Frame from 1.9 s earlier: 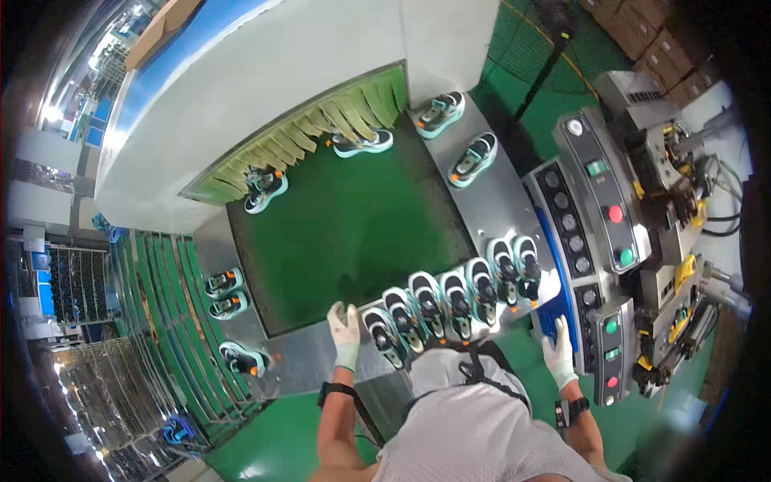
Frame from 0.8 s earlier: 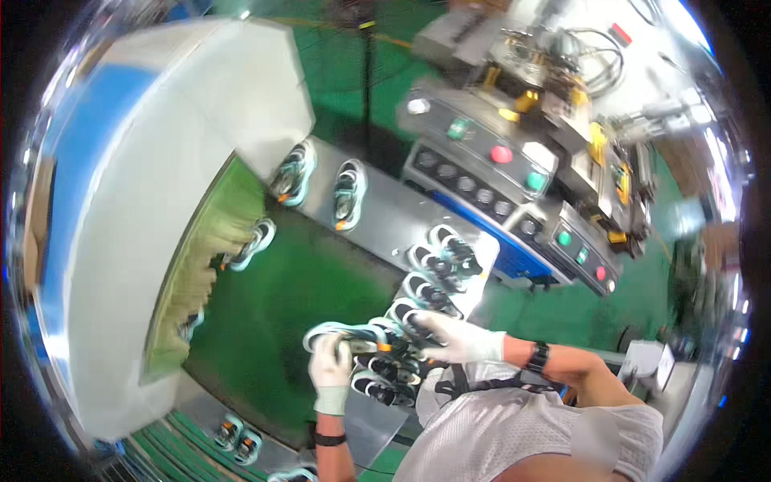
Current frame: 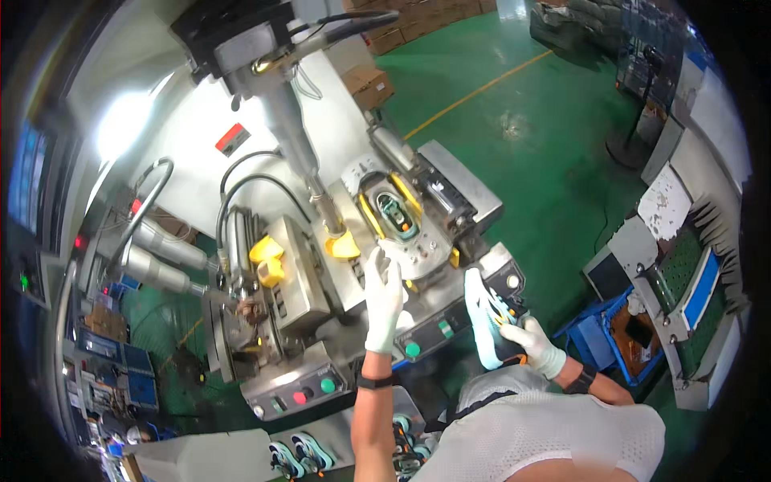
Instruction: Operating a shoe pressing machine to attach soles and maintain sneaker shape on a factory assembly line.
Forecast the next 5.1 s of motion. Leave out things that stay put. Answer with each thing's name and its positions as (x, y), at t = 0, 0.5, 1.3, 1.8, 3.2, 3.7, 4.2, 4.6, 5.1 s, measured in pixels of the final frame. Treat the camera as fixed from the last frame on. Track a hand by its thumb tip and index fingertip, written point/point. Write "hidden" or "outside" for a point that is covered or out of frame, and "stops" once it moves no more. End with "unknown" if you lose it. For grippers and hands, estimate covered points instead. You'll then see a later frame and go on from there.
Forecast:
black and mint sneaker: (494, 319) (533, 296) (396, 207) (390, 200) stops
black and mint sneaker: (395, 213) (392, 221) (401, 415) (410, 438) outside outside outside stops
left hand: (393, 266)/(377, 250) (394, 215)/(375, 215) (403, 430)/(382, 429) (419, 447)/(403, 450) outside outside outside outside outside
right hand: (502, 332)/(491, 318) (541, 319)/(535, 306) (393, 217)/(402, 202) (398, 281)/(389, 246) (413, 419)/(399, 402) (416, 412)/(398, 398) (434, 398)/(419, 379) (567, 352)/(569, 332) (437, 433)/(432, 415)

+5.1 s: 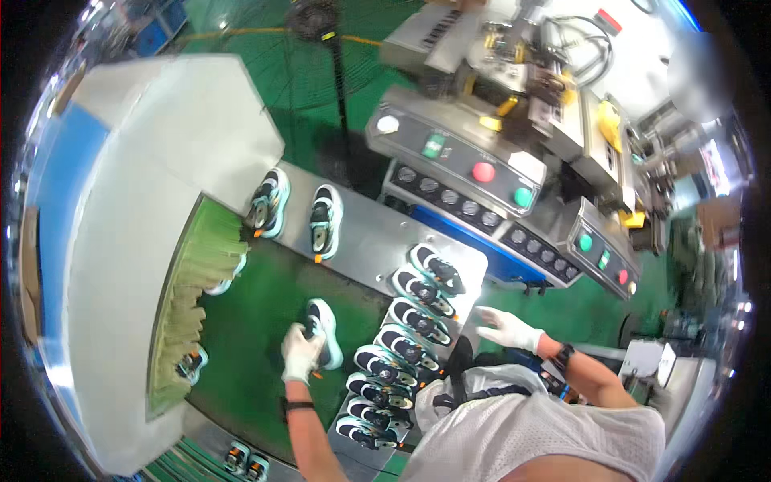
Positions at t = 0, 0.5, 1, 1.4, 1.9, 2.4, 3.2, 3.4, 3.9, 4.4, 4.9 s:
black and mint sneaker: (320, 335) (503, 300) (604, 221) (608, 229) (578, 143) (477, 86) (487, 75) (487, 75) (487, 75) hidden hidden
black and mint sneaker: hidden (511, 67) (511, 67) (476, 76) (500, 95) (414, 294) (412, 304) (411, 301) (378, 347) (520, 322) (641, 391)
black and mint sneaker: (436, 269) (436, 269) (436, 269) (436, 269) (436, 269) (436, 269) (436, 269) (436, 269) (430, 271) (572, 328) (628, 452)
left hand: (321, 335)/(303, 328) (470, 294)/(466, 258) (474, 91)/(461, 74) (466, 90)/(449, 74) (464, 121)/(448, 104) (409, 306)/(382, 314) (403, 314)/(382, 321) (401, 309)/(384, 314) (370, 356)/(352, 357) (480, 328)/(467, 311) (628, 396)/(640, 376)
right hand: (480, 333)/(480, 311) (498, 296)/(466, 296) (613, 248)/(586, 223) (613, 258)/(590, 231) (578, 159)/(558, 152) (467, 85)/(466, 87) (488, 196)/(485, 158) (496, 238)/(486, 208) (448, 300)/(452, 294) (560, 352)/(548, 355) (600, 453)/(596, 456)

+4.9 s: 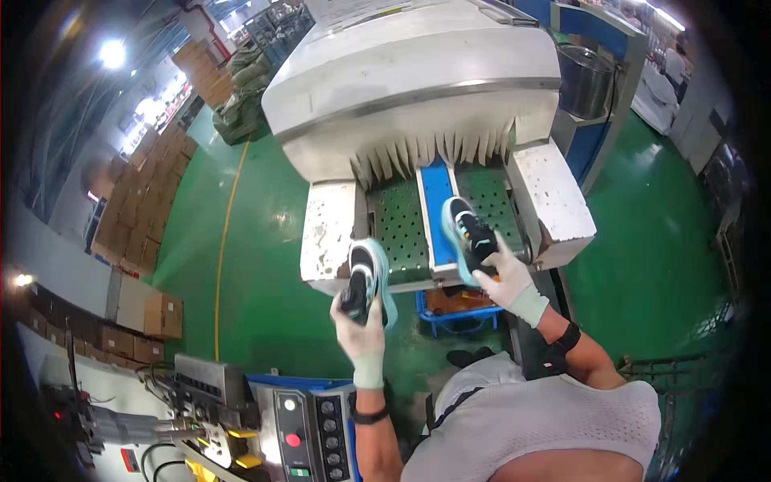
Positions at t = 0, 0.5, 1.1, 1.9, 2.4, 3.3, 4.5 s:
black and mint sneaker: (170, 369) (170, 369) (170, 369) (170, 369) (170, 369) (170, 369) (290, 475)
black and mint sneaker: (366, 283) (402, 197) (380, 145) stops
black and mint sneaker: (471, 240) (472, 167) hidden hidden hidden (369, 238) hidden
black and mint sneaker: outside outside outside outside outside (283, 457) (195, 411)
left hand: (380, 306)/(347, 297) (410, 221)/(379, 208) outside outside outside (236, 465)/(216, 464) outside
right hand: (479, 280)/(487, 272) (475, 193)/(483, 171) (372, 397)/(358, 395) (345, 360)/(343, 354) (377, 467)/(366, 462) (307, 440)/(303, 435) (202, 402)/(202, 395)

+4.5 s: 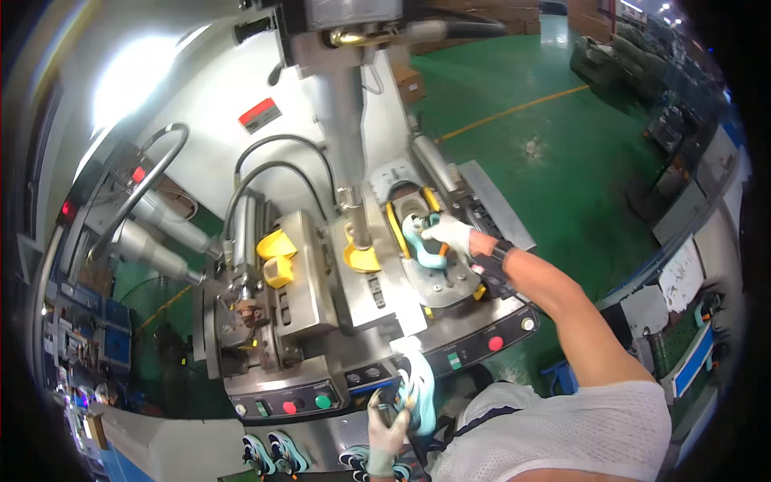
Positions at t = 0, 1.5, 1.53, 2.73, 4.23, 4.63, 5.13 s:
black and mint sneaker: (412, 392) outside stops
black and mint sneaker: hidden hidden hidden (227, 326) (275, 424) (342, 469) (348, 467)
black and mint sneaker: (423, 239) hidden hidden (391, 210) (391, 210) hidden hidden
black and mint sneaker: hidden outside outside (339, 448) (252, 341) (283, 273) (250, 303)
left hand: (405, 410)/(382, 390) outside outside (282, 426)/(260, 411) (294, 430)/(279, 428) (358, 471)/(353, 478) (360, 466)/(359, 472)
right hand: (421, 235)/(423, 229) (409, 428)/(398, 406) (409, 425)/(399, 406) (366, 447)/(358, 425) (262, 327)/(263, 328) (280, 278)/(284, 273) (258, 318)/(258, 300)

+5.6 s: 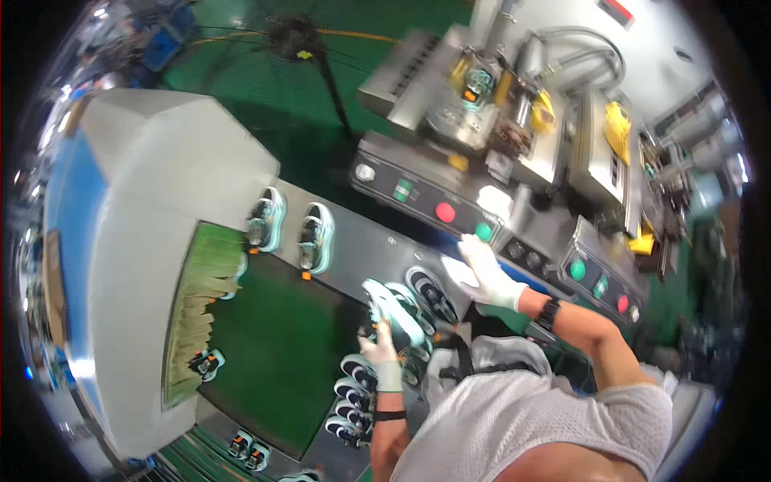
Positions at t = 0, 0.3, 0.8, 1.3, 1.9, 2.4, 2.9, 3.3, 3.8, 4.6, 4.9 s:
black and mint sneaker: (392, 315) (366, 332) (516, 338) (636, 434) (651, 435) stops
black and mint sneaker: (431, 295) (425, 290) (531, 333) (607, 477) (624, 473) stops
left hand: (380, 324)/(368, 324) (353, 335)/(339, 336) (468, 330)/(453, 315) (617, 421)/(631, 402) (608, 419)/(621, 404) (559, 340)/(563, 322) (421, 440)/(417, 435) outside (351, 351)/(336, 327) (593, 249)/(577, 230) (606, 277)/(594, 253)
right hand: (462, 284)/(464, 247) (427, 310)/(435, 282) (517, 348)/(512, 341) (589, 471)/(591, 473) (600, 470)/(605, 479) (545, 421)/(540, 401) (546, 390)/(538, 372) (562, 374)/(554, 360) (508, 420)/(488, 397) outside outside

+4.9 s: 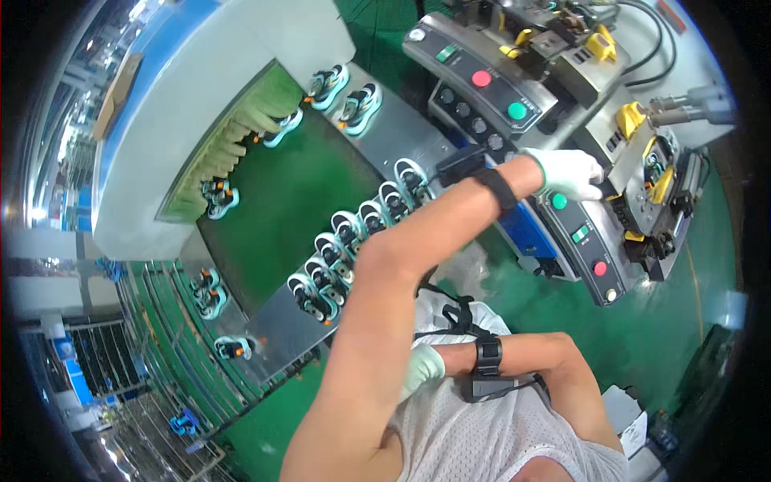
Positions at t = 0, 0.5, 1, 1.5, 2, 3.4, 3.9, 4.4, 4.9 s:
black and mint sneaker: (655, 165) (655, 165) (655, 165) (655, 165) (655, 165) (655, 165) (655, 165) (632, 168) (564, 178)
black and mint sneaker: (222, 201) (222, 201) (222, 201) (222, 201) (222, 201) (447, 167) (581, 290) (566, 323) (655, 182)
left hand: (598, 196)/(593, 182) (598, 118)/(592, 99) (535, 28)/(532, 26) outside (292, 101)/(295, 91) (466, 190)/(467, 181) (657, 183)/(660, 167) (636, 169)/(630, 147) (547, 174)/(544, 149)
right hand: (364, 395)/(366, 386) (328, 411)/(326, 400) (352, 377)/(348, 367) (354, 344)/(352, 335) (392, 268)/(392, 263) (431, 212)/(458, 179) (602, 312)/(600, 294) (614, 338)/(607, 326) (663, 181)/(658, 180)

